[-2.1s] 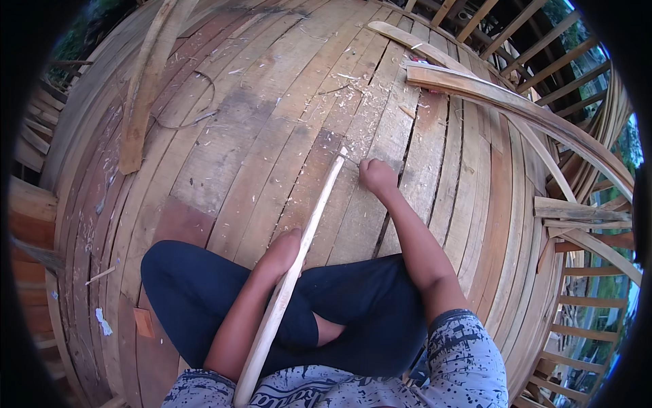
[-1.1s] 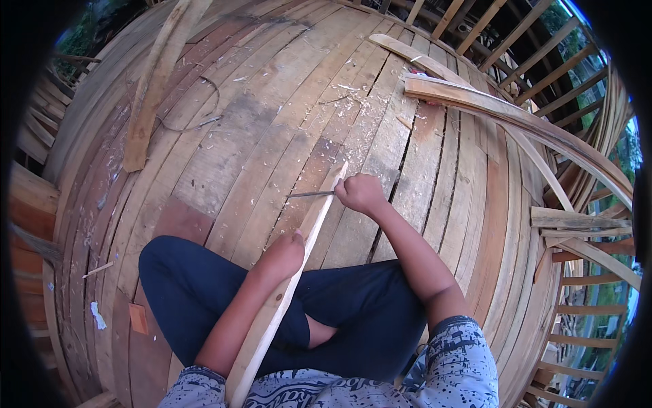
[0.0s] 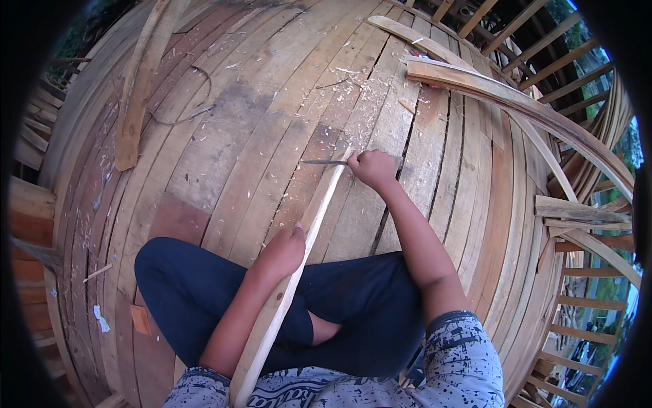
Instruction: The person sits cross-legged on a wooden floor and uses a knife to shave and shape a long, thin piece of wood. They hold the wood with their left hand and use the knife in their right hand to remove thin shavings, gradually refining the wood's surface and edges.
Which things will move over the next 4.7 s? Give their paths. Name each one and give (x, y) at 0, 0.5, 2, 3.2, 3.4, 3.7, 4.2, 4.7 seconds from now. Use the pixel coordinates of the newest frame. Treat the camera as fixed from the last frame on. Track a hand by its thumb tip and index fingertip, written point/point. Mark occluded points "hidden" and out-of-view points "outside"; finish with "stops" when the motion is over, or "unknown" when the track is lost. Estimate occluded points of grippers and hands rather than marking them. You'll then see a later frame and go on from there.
long thin pale wooden stick: (292, 271) (291, 267) (287, 265) (285, 255) (286, 254) (289, 254) (280, 256) (242, 249)
knife with narrow metal blade: (334, 162) (354, 139) (333, 160) (323, 152) (328, 154) (330, 155) (313, 164) (325, 167)
left hand: (299, 223)/(295, 246) (298, 222)/(296, 246) (311, 218)/(308, 245) (296, 213)/(304, 231) (292, 206)/(308, 233) (292, 209)/(311, 236) (279, 210)/(299, 239) (237, 200)/(261, 231)
right hand: (353, 153)/(364, 166) (372, 136)/(380, 151) (347, 174)/(356, 180) (341, 153)/(348, 169) (346, 148)/(353, 165) (350, 150)/(357, 165) (347, 153)/(353, 169) (345, 182)/(342, 172)

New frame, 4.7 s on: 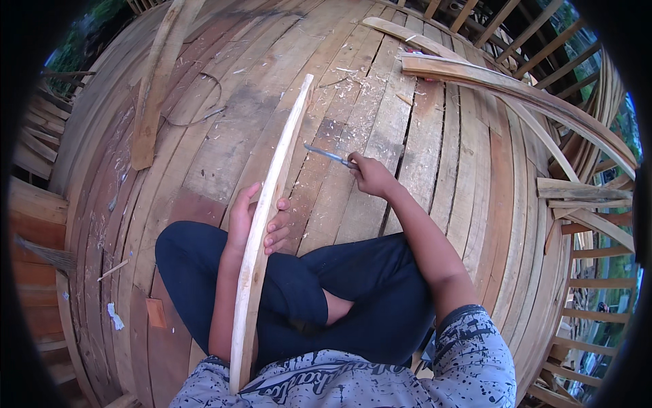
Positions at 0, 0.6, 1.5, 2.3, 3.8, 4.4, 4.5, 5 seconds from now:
long thin pale wooden stick: (262, 222) (231, 236) (229, 228) (240, 227) (256, 214) (252, 216) (255, 214) (266, 220)
knife with narrow metal blade: (334, 157) (309, 179) (348, 150) (401, 140) (379, 132) (353, 129) (382, 109) (347, 117)
left hand: (257, 179)/(279, 206) (223, 192)/(246, 215) (223, 188)/(244, 209) (237, 189)/(256, 212) (253, 187)/(270, 208) (250, 188)/(268, 209) (252, 186)/(270, 208) (263, 190)/(280, 213)
right hand: (353, 170)/(350, 162) (349, 192)/(322, 179) (383, 175)/(358, 156) (425, 167)/(409, 145) (404, 150)/(389, 132) (377, 148)/(365, 130) (394, 136)/(385, 115) (367, 137)/(353, 119)

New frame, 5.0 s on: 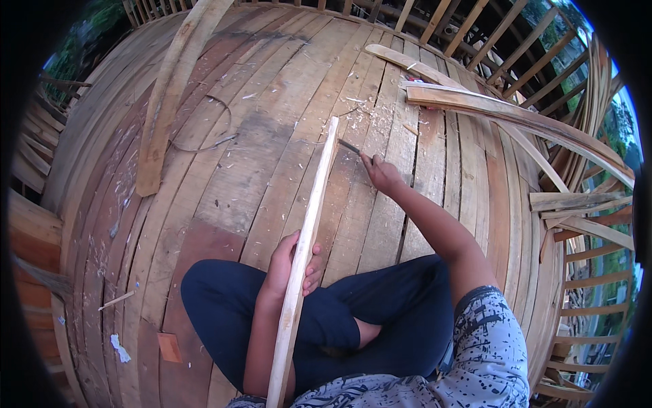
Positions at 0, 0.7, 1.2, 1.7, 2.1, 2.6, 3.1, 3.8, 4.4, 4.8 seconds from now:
knife with narrow metal blade: (354, 149) (334, 129) (334, 125) (349, 111) (297, 212) (282, 246) (298, 194) (329, 229) (289, 219) (322, 150)
left hand: (296, 229)/(316, 251) (302, 232)/(322, 257) (299, 233)/(318, 258) (303, 229)/(323, 254) (304, 236)/(324, 259) (306, 237)/(326, 262) (302, 238)/(321, 262) (290, 233)/(311, 257) (305, 235)/(323, 258) (296, 234)/(317, 259)
right hand: (374, 169)/(360, 151) (349, 156)/(342, 138) (343, 157)/(339, 134) (345, 137)/(350, 119) (331, 217)/(311, 209) (314, 253)/(298, 239) (336, 213)/(321, 203) (369, 232)/(342, 227) (325, 235)/(310, 225) (336, 177)/(335, 160)

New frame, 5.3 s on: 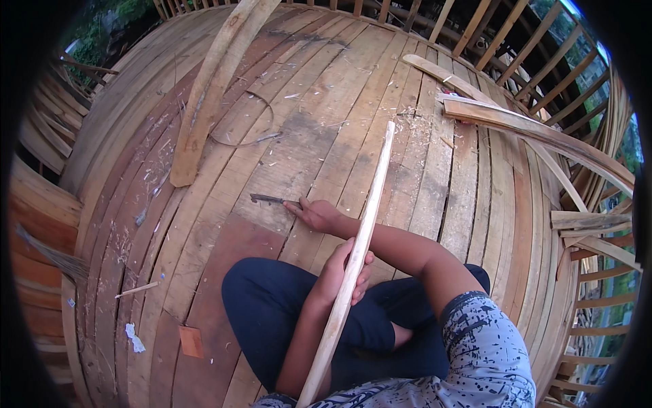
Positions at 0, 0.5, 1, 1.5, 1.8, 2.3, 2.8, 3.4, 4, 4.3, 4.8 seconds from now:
long thin pale wooden stick: (354, 263) (365, 259) (349, 244) (341, 246) (343, 248) (358, 268) (355, 269) (359, 260) stops
knife with narrow metal blade: (276, 200) (342, 155) (408, 123) (372, 166) (428, 132) (382, 179) (374, 200) (377, 188) (363, 196) (350, 210) (359, 197)
left hand: (351, 237)/(368, 262) (360, 236)/(377, 262) (340, 231)/(359, 254) (332, 235)/(352, 256) (337, 230)/(354, 253) (365, 238)/(375, 259) (364, 238)/(372, 257) (364, 244)/(371, 257) stops
right hand: (305, 214)/(285, 200) (366, 183)/(353, 160) (400, 139)/(405, 129) (401, 184)/(385, 167) (428, 150)/(431, 139) (395, 199)/(397, 194) (388, 206)/(390, 224) (389, 196)/(388, 209) (384, 195)/(386, 209) (381, 200)/(384, 213) (384, 195)/(387, 209)

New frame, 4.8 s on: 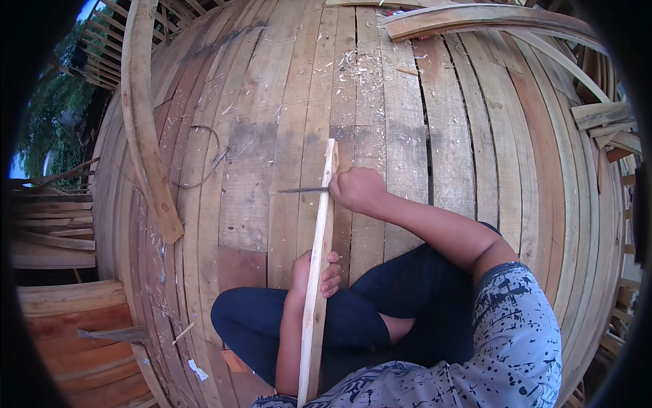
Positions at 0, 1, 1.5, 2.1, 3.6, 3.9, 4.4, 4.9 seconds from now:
long thin pale wooden stick: (318, 267) (325, 265) (331, 267) (333, 270) (334, 270) stops
knife with narrow metal blade: (312, 190) (329, 158) (363, 138) (326, 208) (335, 192) (344, 168) (347, 157) (347, 159)
left hand: (322, 246)/(330, 258) (327, 246)/(338, 258) (330, 246)/(344, 262) (322, 246)/(335, 273) (325, 245)/(339, 268) stops
right hand: (337, 177)/(352, 187) (349, 156)/(368, 166) (367, 151)/(383, 159) (349, 199)/(368, 201) (355, 179)/(369, 178) (359, 175)/(374, 171) (360, 172)/(372, 167) (362, 166)/(374, 161)

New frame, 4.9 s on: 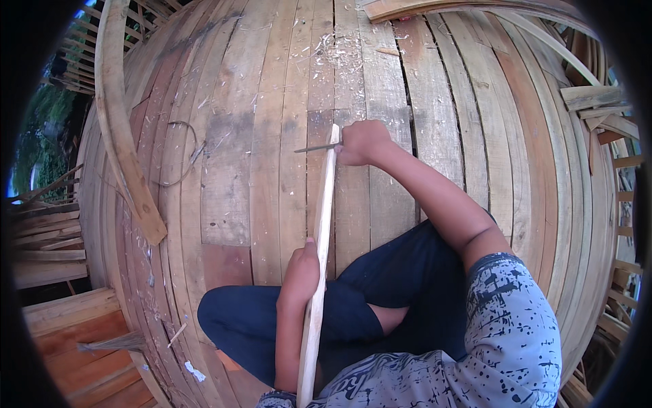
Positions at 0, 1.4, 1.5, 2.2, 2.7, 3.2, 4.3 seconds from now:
knife with narrow metal blade: (323, 147) (305, 158) (313, 155) (305, 178) (302, 182) (297, 184) (302, 180)
right hand: (339, 153)/(351, 147) (326, 152)/(346, 160) (330, 153)/(349, 160) (325, 167)/(348, 173) (323, 175)/(345, 181) (319, 174)/(341, 184) (324, 172)/(343, 178)

